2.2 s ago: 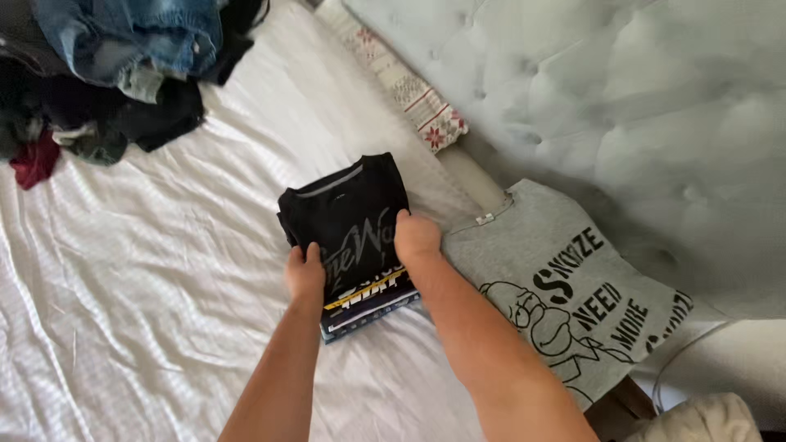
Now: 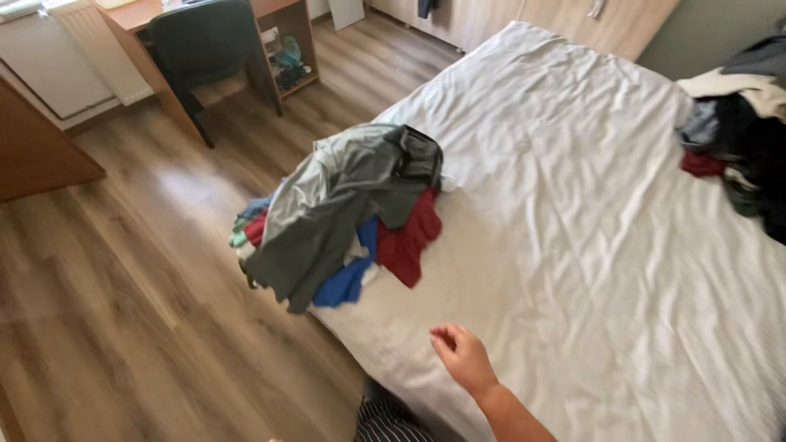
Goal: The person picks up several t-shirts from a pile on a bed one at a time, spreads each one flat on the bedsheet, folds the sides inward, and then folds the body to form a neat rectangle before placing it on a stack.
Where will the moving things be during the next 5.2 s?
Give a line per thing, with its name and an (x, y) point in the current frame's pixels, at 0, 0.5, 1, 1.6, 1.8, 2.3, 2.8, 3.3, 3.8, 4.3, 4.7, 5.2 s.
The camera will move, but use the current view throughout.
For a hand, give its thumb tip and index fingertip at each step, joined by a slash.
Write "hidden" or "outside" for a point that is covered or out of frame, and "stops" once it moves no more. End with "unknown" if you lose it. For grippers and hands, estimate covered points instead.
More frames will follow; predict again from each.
dark grey polo shirt with black collar: (350, 209) (350, 209) (339, 201) (273, 235) (284, 239) (322, 239) outside outside outside outside (620, 440) (768, 255)
right hand: (434, 337)/(431, 335) (396, 175)/(395, 187) (396, 155)/(399, 148) (254, 208)/(248, 207) (268, 213)/(289, 207) (320, 248)/(329, 238) outside outside outside outside outside outside

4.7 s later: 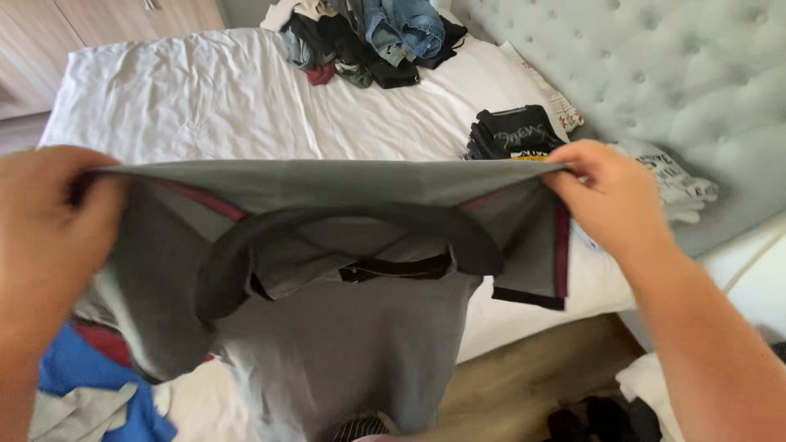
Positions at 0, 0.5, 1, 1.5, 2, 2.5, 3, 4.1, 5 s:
dark grey polo shirt with black collar: (344, 295) (347, 147) (341, 120) (347, 243) (352, 262) (363, 270) (356, 261) (372, 243) (369, 244)
left hand: (114, 183)/(123, 171) (194, 7)/(195, 11) (212, 102)/(211, 96) (291, 325)/(288, 319) (260, 346)/(254, 343) (255, 319)/(251, 328) (264, 333)/(260, 337) (373, 280)/(366, 280) (345, 336)/(343, 326)
right hand: (550, 173)/(546, 169) (463, 12)/(463, 11) (464, 73)/(459, 66) (456, 283)/(453, 281) (467, 271)/(474, 266) (474, 267)/(484, 265) (286, 203)/(286, 204) (329, 173)/(339, 172) (392, 288)/(406, 286)

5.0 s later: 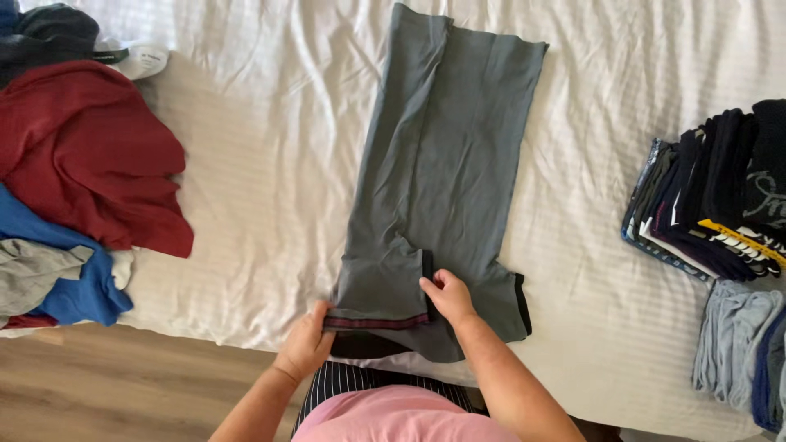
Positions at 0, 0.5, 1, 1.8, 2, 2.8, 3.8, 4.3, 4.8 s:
dark grey polo shirt with black collar: (432, 190) (436, 193) (440, 192) (437, 197) (437, 197) (421, 186) (401, 187) stops
left hand: (328, 331)/(333, 315) (348, 349)/(343, 338) (339, 351)/(353, 321) (359, 280)/(357, 280) (420, 208)/(412, 211) (500, 78)/(500, 76) (366, 300)/(352, 288) (356, 299)/(349, 286) (393, 291)/(397, 287)
right hand: (421, 280)/(438, 289) (418, 285)/(435, 291) (422, 285)/(433, 288) (427, 287)/(434, 271) (510, 288)/(541, 281) (473, 319)/(465, 285) (425, 352)/(446, 323) (429, 368)/(437, 343) (414, 317)/(424, 304)

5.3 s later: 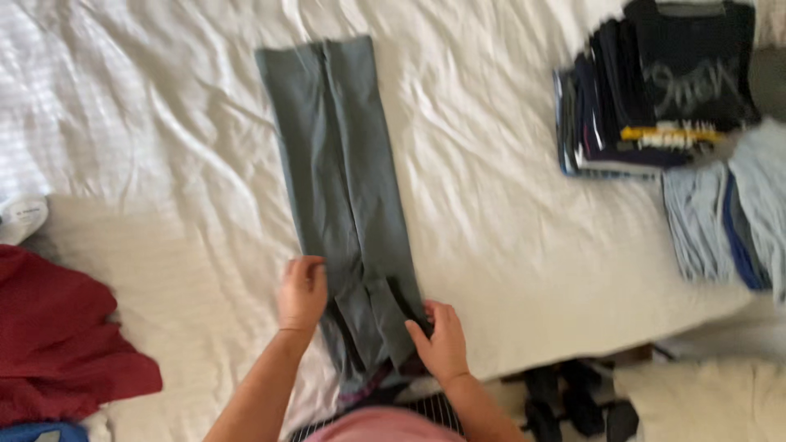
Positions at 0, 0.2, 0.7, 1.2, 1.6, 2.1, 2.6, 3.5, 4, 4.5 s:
dark grey polo shirt with black collar: (348, 221) (354, 220) (354, 220) (346, 193) (353, 234) (350, 239) (351, 234) (357, 260) (341, 206) (338, 205)
left hand: (319, 268)/(321, 261) (283, 216)/(282, 213) (270, 108)/(264, 111) (271, 53)/(262, 54) (296, 233)/(296, 217) (280, 169)/(278, 177) (286, 186)/(285, 200) (344, 345)/(369, 331) (298, 222)/(306, 221) (298, 246)/(296, 256)
right hand: (409, 321)/(422, 303) (408, 244)/(413, 236) (369, 95)/(381, 88) (348, 36)/(357, 35) (395, 204)/(385, 189) (388, 153)/(396, 162) (380, 162)/(394, 173) (416, 314)/(400, 319) (390, 202)/(395, 205) (392, 218)/(396, 214)

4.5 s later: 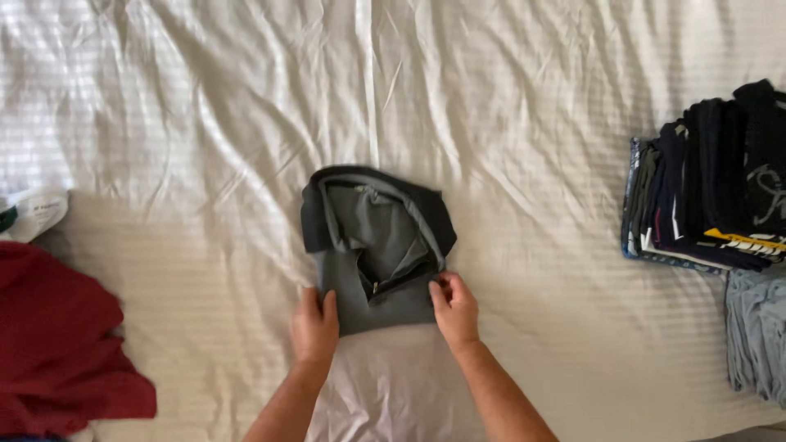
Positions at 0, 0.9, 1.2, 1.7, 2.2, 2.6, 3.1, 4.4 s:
dark grey polo shirt with black collar: (378, 254) (378, 250) (376, 248) (370, 248) (378, 243) (378, 246) (377, 250) outside
left hand: (328, 294)/(324, 303) (386, 317)/(399, 295) (385, 321)/(400, 298) (330, 218)/(309, 213) (346, 211)/(331, 208) (326, 244)/(314, 248) (337, 250)/(324, 244) outside/(747, 132)
right hand: (436, 283)/(439, 277) (434, 215)/(447, 219) (405, 195)/(423, 208) (382, 220)/(405, 220) (405, 210)/(416, 213) (430, 229)/(450, 229) (426, 241)/(435, 243) outside

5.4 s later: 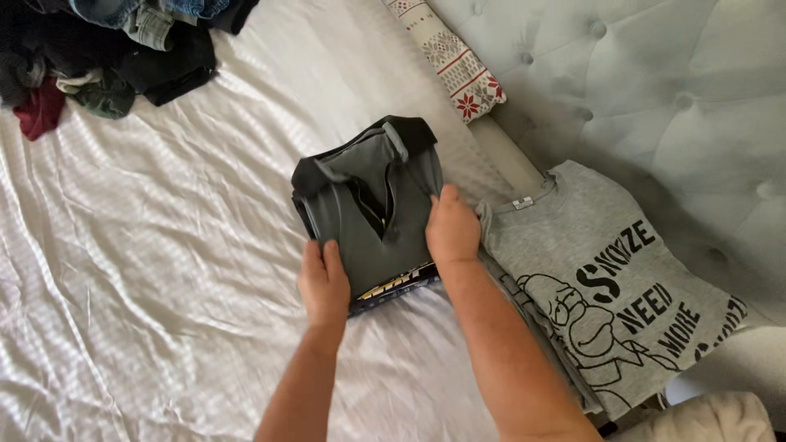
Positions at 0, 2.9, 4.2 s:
dark grey polo shirt with black collar: (372, 206) hidden (394, 127)
right hand: (433, 199)/(443, 205) outside outside

